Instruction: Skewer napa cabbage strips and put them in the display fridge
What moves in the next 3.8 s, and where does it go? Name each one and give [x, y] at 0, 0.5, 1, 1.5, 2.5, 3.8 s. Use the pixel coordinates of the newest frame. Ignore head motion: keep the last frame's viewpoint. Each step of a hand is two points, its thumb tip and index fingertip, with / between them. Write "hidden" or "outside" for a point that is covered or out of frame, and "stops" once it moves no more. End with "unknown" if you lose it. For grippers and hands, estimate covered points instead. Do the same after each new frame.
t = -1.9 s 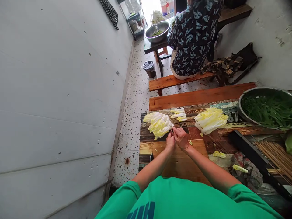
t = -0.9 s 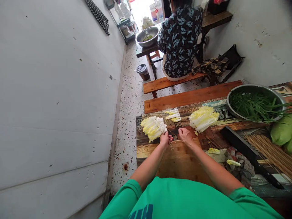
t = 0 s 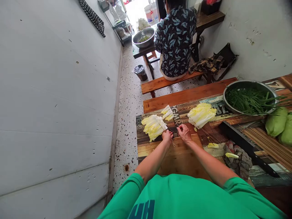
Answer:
large bunch of napa cabbage skewers: [155, 127] [155, 127] [147, 129] [136, 136] [117, 141] outside
smaller bunch of napa cabbage skewers: [202, 115] [202, 115] [202, 115] [202, 115] [201, 116] [92, 161]
single skewer of napa cabbage strips: [167, 113] [169, 116] [164, 114] [153, 127] hidden hidden
left hand: [168, 128]/[170, 129] [168, 125]/[170, 127] [162, 129]/[161, 135] [151, 141]/[153, 141] [137, 152]/[137, 152] outside
right hand: [178, 128]/[178, 130] [171, 129]/[173, 132] [170, 132]/[170, 135] [155, 147]/[155, 150] [201, 131]/[205, 130] [86, 184]/[103, 180]

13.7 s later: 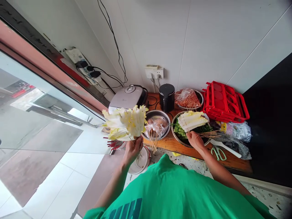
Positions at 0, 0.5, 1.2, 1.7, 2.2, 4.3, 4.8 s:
large bunch of napa cabbage skewers: [126, 123] [159, 118] stops
left hand: [141, 137]/[142, 145] [163, 130]/[162, 132] [165, 130]/[163, 133] [164, 131]/[161, 129] [161, 127]/[158, 128] [162, 130]/[157, 130] unknown
right hand: [187, 133]/[188, 136] [191, 136]/[190, 136] [191, 141]/[191, 141] [195, 144]/[195, 142] [199, 143]/[200, 139] [203, 149]/[204, 143] [205, 152]/[205, 147]

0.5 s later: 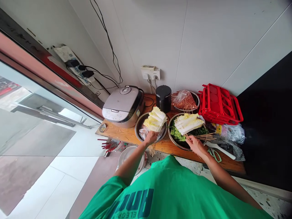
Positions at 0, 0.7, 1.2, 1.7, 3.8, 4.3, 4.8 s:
left hand: [159, 133]/[158, 135] [161, 133]/[159, 136] [161, 134]/[158, 132] [157, 130]/[154, 131] [158, 133]/[153, 133] unknown
right hand: [187, 140]/[186, 139] [187, 144]/[187, 144] [192, 147]/[191, 145] [195, 147]/[196, 143] [200, 153]/[200, 146] [201, 156]/[201, 150] [198, 156]/[197, 150]

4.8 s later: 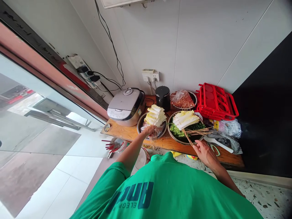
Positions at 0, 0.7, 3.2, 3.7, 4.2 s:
large bunch of napa cabbage skewers: [155, 116] [155, 116] [155, 113] [144, 99] [90, 152]
smaller bunch of napa cabbage skewers: [185, 120] [185, 120] [193, 116] [218, 99] hidden
left hand: [157, 128]/[155, 130] [156, 126]/[154, 127] [157, 126]/[155, 125] [147, 112]/[142, 117] [111, 156]/[116, 165]
right hand: [195, 146]/[194, 142] [198, 147]/[196, 143] [195, 130]/[193, 132] [227, 115]/[226, 119] unknown

